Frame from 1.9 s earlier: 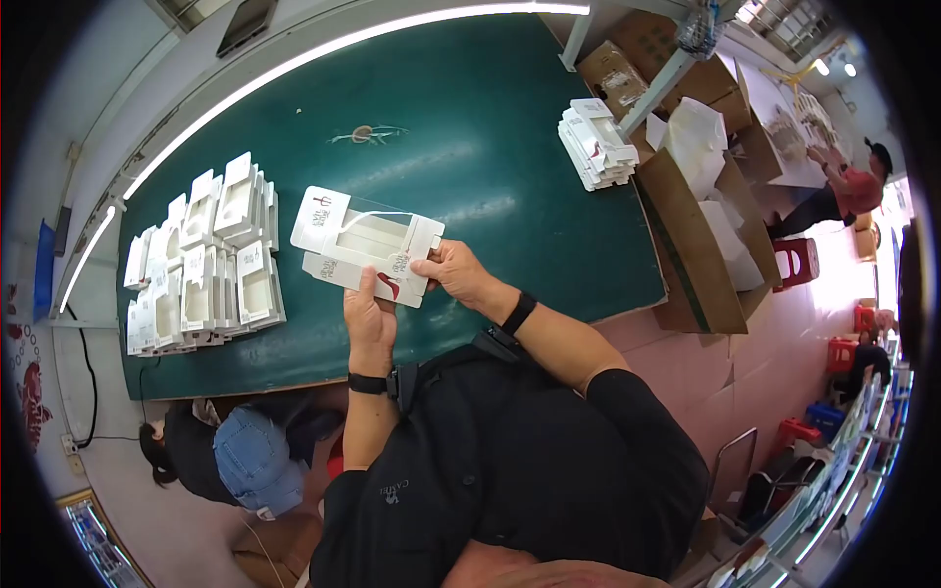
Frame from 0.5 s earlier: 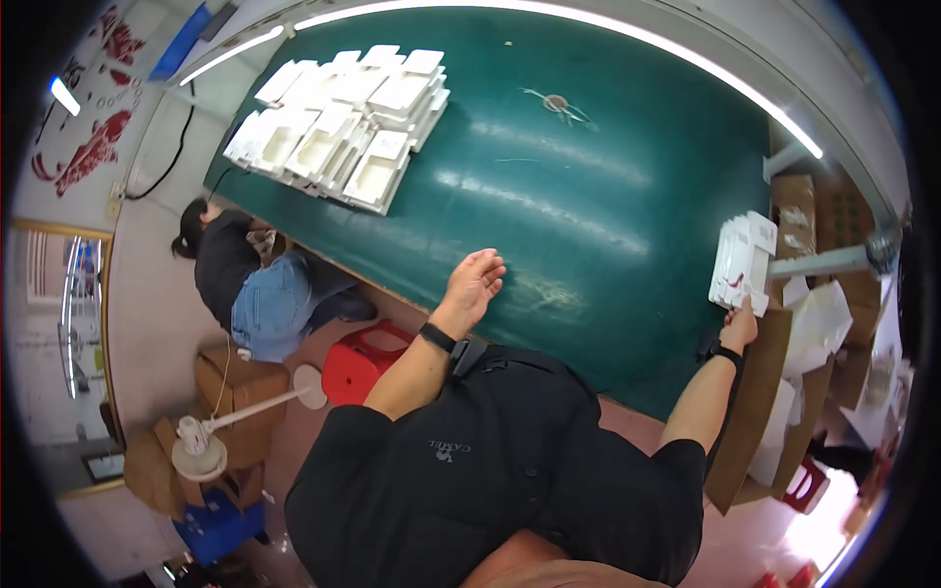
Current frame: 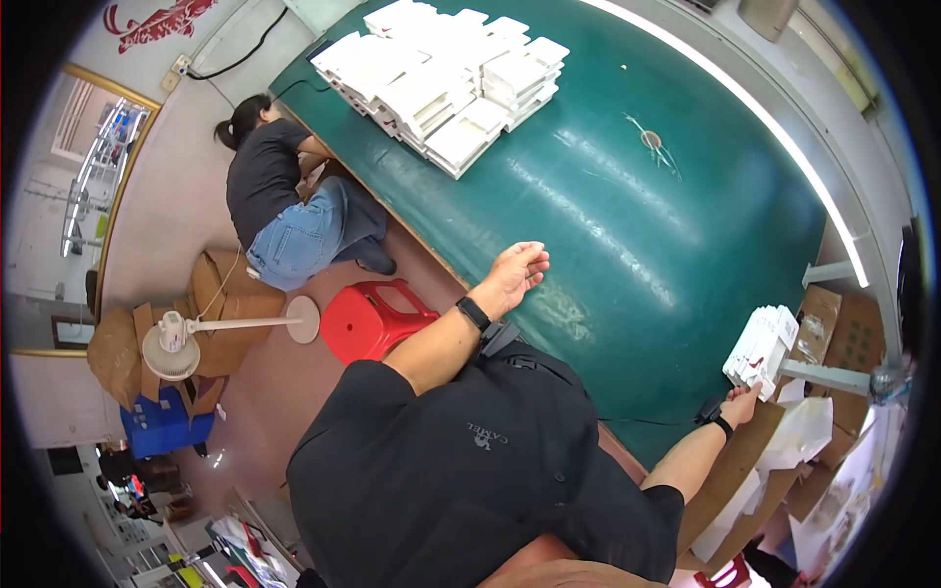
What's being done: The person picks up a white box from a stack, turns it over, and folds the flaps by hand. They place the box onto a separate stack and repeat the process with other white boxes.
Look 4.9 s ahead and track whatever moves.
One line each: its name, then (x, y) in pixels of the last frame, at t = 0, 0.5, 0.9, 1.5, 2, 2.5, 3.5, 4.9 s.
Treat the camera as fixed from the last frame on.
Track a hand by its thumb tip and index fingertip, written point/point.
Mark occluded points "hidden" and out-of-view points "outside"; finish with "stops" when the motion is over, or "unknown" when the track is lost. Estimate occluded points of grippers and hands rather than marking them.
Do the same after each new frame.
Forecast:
white windowed cardboard box: (468, 132) (468, 132) (468, 132) (468, 132) (468, 132) (465, 137) (612, 221) (610, 232)
left hand: (537, 246)/(538, 248) (485, 203)/(485, 206) (456, 165)/(450, 174) (474, 168)/(439, 145) (469, 170)/(437, 145) (466, 174)/(434, 152) (570, 254)/(555, 204) (578, 225)/(603, 237)
right hand: (762, 382)/(746, 385) (757, 397)/(736, 392) (724, 382)/(702, 378) (704, 366)/(685, 367) (698, 358)/(681, 360) (694, 354)/(679, 354) (607, 249)/(612, 230) (598, 281)/(615, 265)

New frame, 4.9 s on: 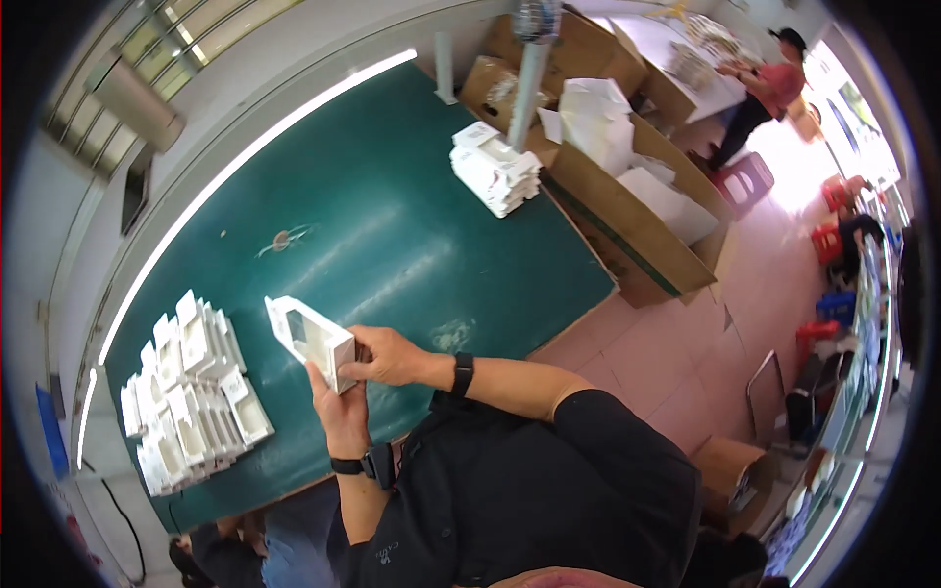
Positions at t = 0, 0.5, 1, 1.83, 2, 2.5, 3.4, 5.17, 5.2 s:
white windowed cardboard box: (313, 341) (371, 305) (389, 313) (347, 333) (330, 335) (302, 351) (297, 365) stops
left hand: (306, 365)/(325, 341) (363, 330)/(380, 315) (381, 336)/(398, 326) (330, 346)/(346, 320) (318, 355)/(335, 329) (298, 372)/(312, 349) (295, 388)/(306, 361) stops
right hand: (345, 370)/(342, 344) (395, 337)/(401, 314) (426, 334)/(431, 316) (384, 344)/(374, 303) (368, 348)/(357, 314) (333, 365)/(322, 324) (331, 379)/(311, 343) (326, 394)/(314, 366) (326, 394)/(314, 366)

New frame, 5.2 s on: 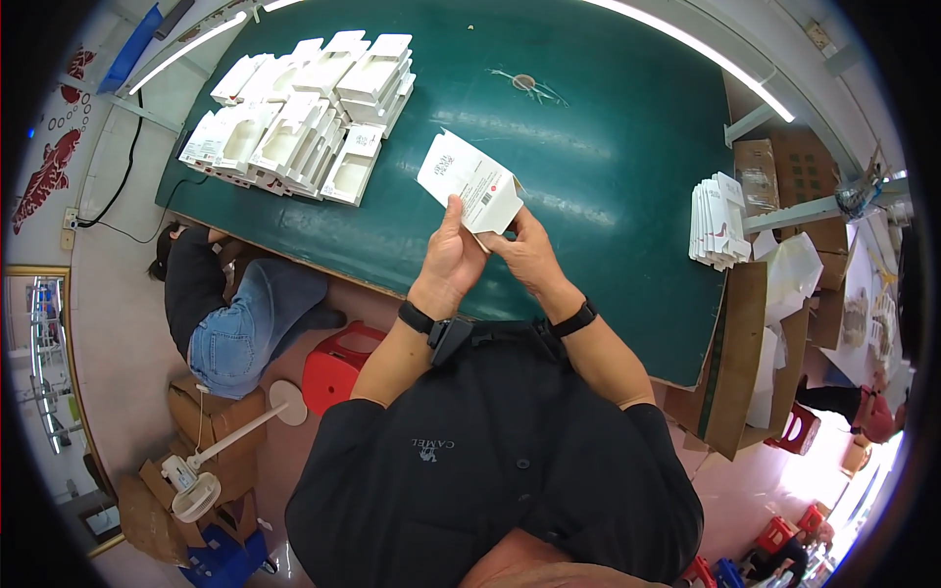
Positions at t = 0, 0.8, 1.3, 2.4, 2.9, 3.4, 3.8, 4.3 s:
white windowed cardboard box: (470, 184) (461, 185) (461, 183) (484, 185) (510, 185) (618, 180) (739, 222) (726, 223)
left hand: (449, 197)/(478, 186) (454, 198)/(470, 185) (452, 198)/(461, 189) (457, 202)/(468, 192) (500, 216)/(502, 196) (507, 227)/(513, 215) (464, 242)/(470, 239) (470, 252)/(474, 251)
right hand: (480, 234)/(488, 202) (492, 232)/(484, 213) (510, 226)/(498, 214) (534, 222)/(533, 207) (565, 237)/(584, 212) (636, 223)/(635, 208) (742, 244)/(742, 243) (728, 249)/(725, 252)

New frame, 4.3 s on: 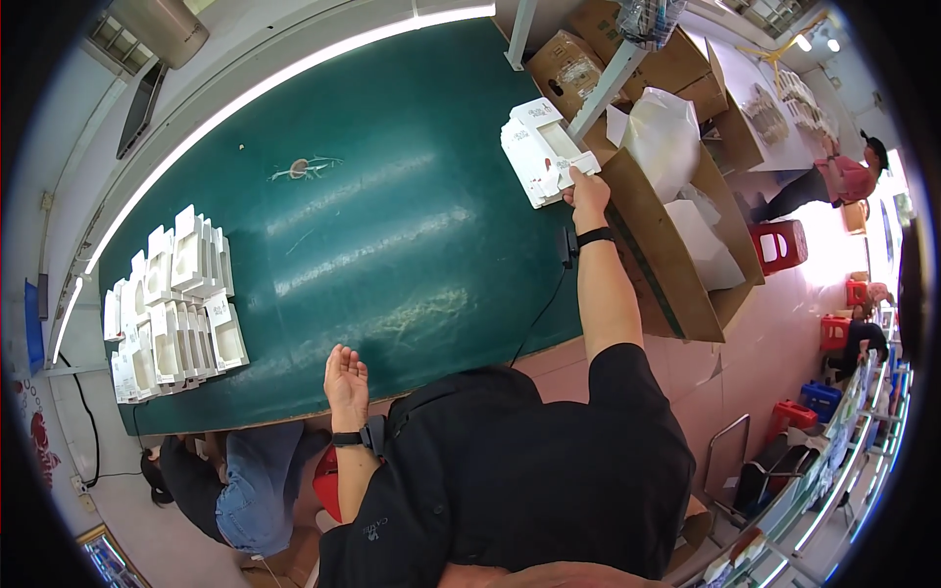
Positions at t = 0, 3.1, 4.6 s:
left hand: (335, 352)/(339, 347) (334, 365)/(339, 361) (293, 360)/(296, 357)

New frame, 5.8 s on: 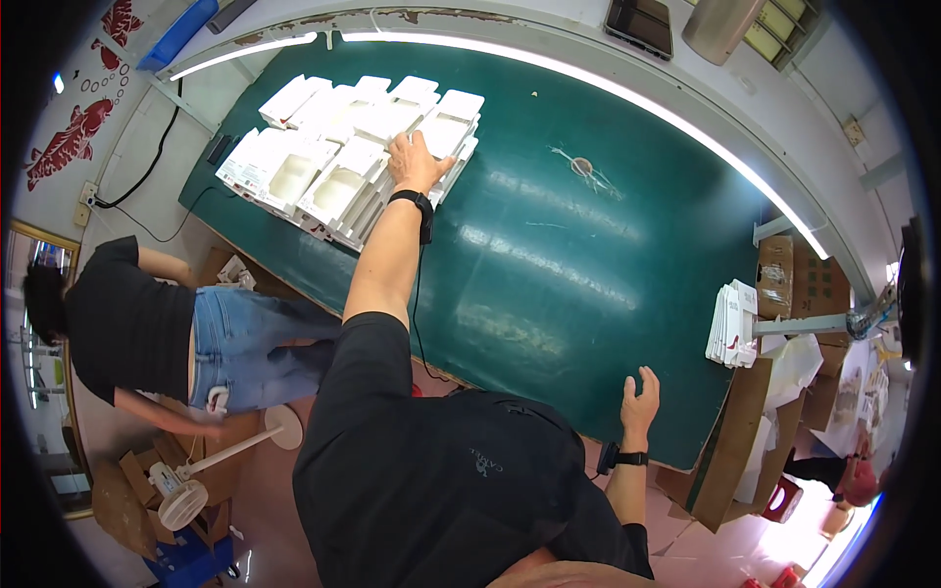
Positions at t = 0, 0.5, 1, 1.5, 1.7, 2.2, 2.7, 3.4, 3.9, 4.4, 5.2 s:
white windowed cardboard box: (445, 126) (462, 151) (566, 256) (542, 267) (537, 271) (546, 276) (535, 294) (546, 290) (545, 293) (542, 296) (535, 306)
left hand: (449, 161)/(417, 137) (464, 194)/(429, 163) (546, 322)/(516, 269) (517, 283)/(531, 268) (504, 276)/(530, 270) (520, 291)/(546, 285) (523, 294)/(544, 281) (518, 290)/(545, 283) (512, 294)/(544, 286) (511, 293)/(544, 287) (509, 299)/(532, 292)
right hand: (632, 381)/(643, 371) (615, 344)/(623, 330) (559, 294)/(563, 270) (579, 306)/(570, 278) (565, 320)/(567, 285) (547, 330)/(568, 292) (558, 337)/(567, 312) (552, 336)/(577, 292) (557, 340)/(578, 297) (556, 345)/(573, 298) (579, 329)/(586, 312)

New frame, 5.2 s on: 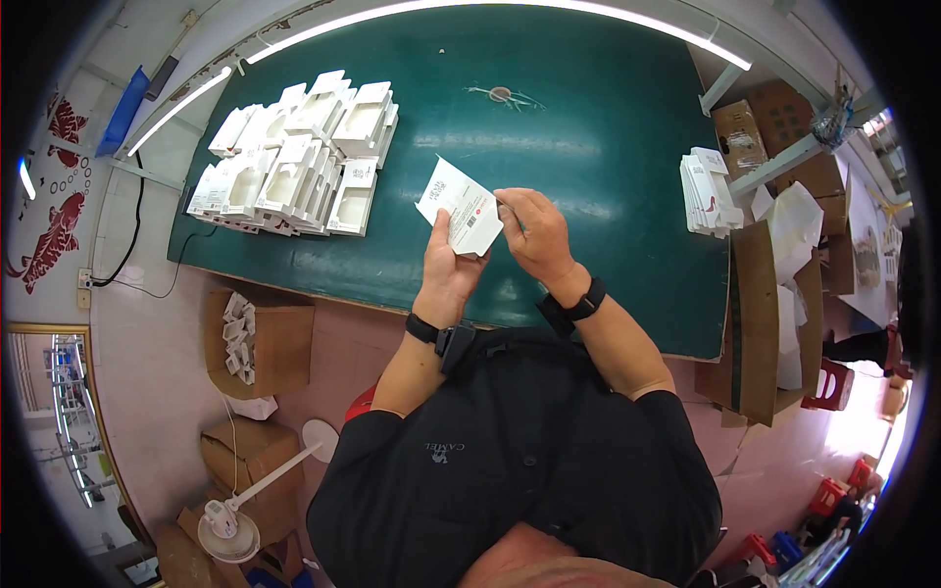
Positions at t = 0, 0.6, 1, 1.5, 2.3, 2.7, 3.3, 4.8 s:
white windowed cardboard box: (462, 207) (458, 203) (458, 201) (452, 204) (462, 203) (468, 208) (475, 210) (712, 193)
left hand: (439, 212)/(462, 201) (433, 212)/(461, 199) (432, 206)/(463, 191) (431, 208)/(461, 192) (444, 213)/(453, 206) (444, 212)/(448, 204) (444, 216)/(450, 205) (467, 259)/(475, 259)
right hand: (507, 211)/(504, 190) (470, 231)/(476, 198) (463, 247)/(475, 202) (471, 233)/(483, 206) (501, 241)/(489, 230) (514, 229)/(504, 221) (521, 231)/(513, 223) (709, 222)/(716, 206)

